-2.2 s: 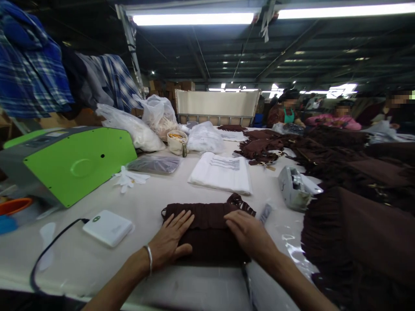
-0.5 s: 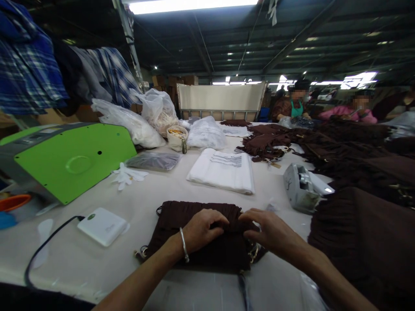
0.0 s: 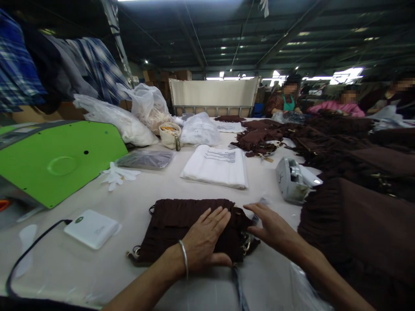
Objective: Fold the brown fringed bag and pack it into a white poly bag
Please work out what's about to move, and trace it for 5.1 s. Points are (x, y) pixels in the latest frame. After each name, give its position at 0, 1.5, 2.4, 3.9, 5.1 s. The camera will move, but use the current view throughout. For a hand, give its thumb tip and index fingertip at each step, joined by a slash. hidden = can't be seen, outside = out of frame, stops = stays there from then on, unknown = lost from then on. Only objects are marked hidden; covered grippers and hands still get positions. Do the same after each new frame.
brown fringed bag: (191, 232) (191, 234) (190, 234) (185, 231) (185, 238)
left hand: (233, 263)/(232, 219) (212, 229)/(215, 227) (232, 272)/(235, 229) (243, 218)/(246, 215) outside/(238, 306)
right hand: (252, 226)/(242, 208) (241, 205)/(233, 201) (265, 257)/(257, 249) (226, 253)/(222, 252) (215, 232)/(210, 222)

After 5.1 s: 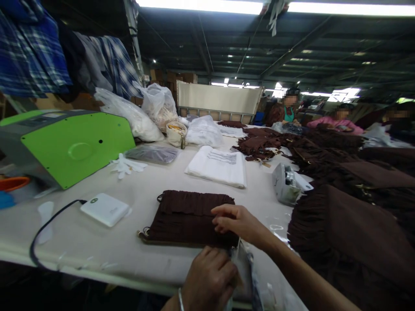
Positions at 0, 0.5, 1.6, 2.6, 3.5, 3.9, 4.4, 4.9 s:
left hand: (231, 289)/(234, 278) (218, 204)/(214, 210) (211, 202)/(212, 196) (214, 204)/(216, 200) (203, 194)/(208, 188) (202, 192)/(205, 196) (210, 203)/(214, 201) (208, 207)/(212, 189)
right hand: (219, 215)/(215, 209) (231, 237)/(224, 231) (227, 215)/(228, 200) (215, 210)/(223, 195) (204, 219)/(209, 200) (230, 196)/(228, 190) (219, 196)/(215, 197) (220, 196)/(219, 196)

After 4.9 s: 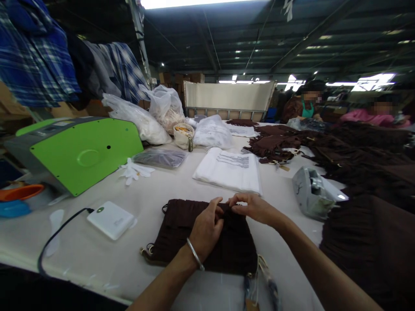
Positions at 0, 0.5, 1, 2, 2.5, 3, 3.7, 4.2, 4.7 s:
left hand: (219, 222)/(224, 201) (227, 217)/(229, 212) (221, 222)/(227, 223) (222, 217)/(231, 209) (222, 220)/(234, 212) (221, 244)/(226, 228) (225, 220)/(221, 221) (160, 195)/(165, 194) (184, 237)/(182, 214)
right hand: (233, 209)/(232, 210) (235, 201)/(233, 202) (233, 198)/(229, 197) (233, 196)/(228, 193) (236, 217)/(228, 213) (223, 209)/(215, 208) (247, 195)/(243, 190) (214, 228)/(217, 204) (206, 225)/(210, 204)

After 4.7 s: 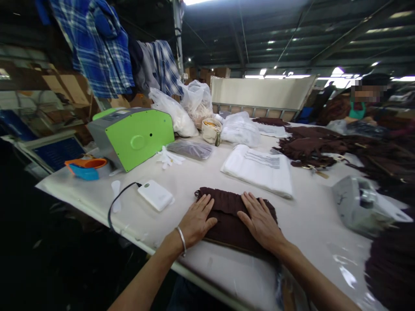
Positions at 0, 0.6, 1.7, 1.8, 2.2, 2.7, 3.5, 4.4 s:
left hand: (217, 219)/(213, 200) (226, 239)/(227, 220) (280, 297)/(295, 292) (282, 294)/(298, 292) (283, 269)/(285, 273) (245, 277)/(261, 285) (267, 288)/(271, 271) (259, 278)/(264, 275)
right hand: (237, 214)/(240, 196) outside/(284, 294) (269, 207)/(261, 203) (267, 205)/(259, 202) (266, 211)/(261, 204) (327, 279)/(313, 276) (287, 251)/(285, 256) (241, 232)/(240, 234)

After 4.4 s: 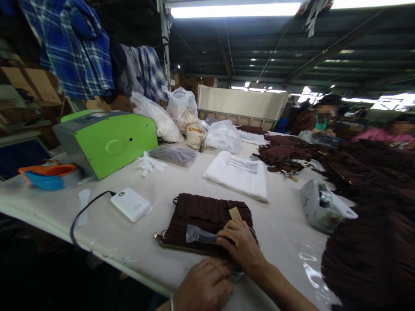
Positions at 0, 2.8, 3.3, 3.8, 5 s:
small translucent plastic bag: hidden outside outside outside (211, 216)
left hand: (231, 284)/(236, 281) (211, 247)/(213, 232) outside (228, 290)/(222, 289) (196, 208)/(194, 201)
right hand: (217, 239)/(216, 241) outside outside outside/(248, 278) (228, 211)/(228, 208)

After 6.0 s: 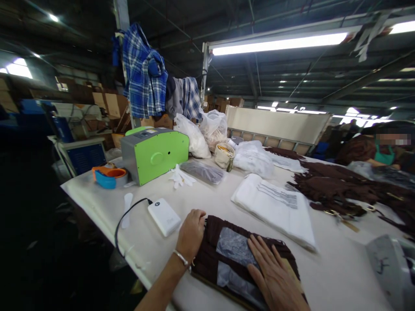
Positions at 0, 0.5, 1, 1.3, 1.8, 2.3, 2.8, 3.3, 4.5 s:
left hand: (206, 221)/(209, 218) (204, 227)/(207, 224) (210, 223)/(211, 230) (214, 228)/(210, 232) (207, 233)/(205, 217) (202, 220)/(204, 223) (212, 223)/(214, 227) (216, 226)/(216, 229) (200, 227)/(203, 223)

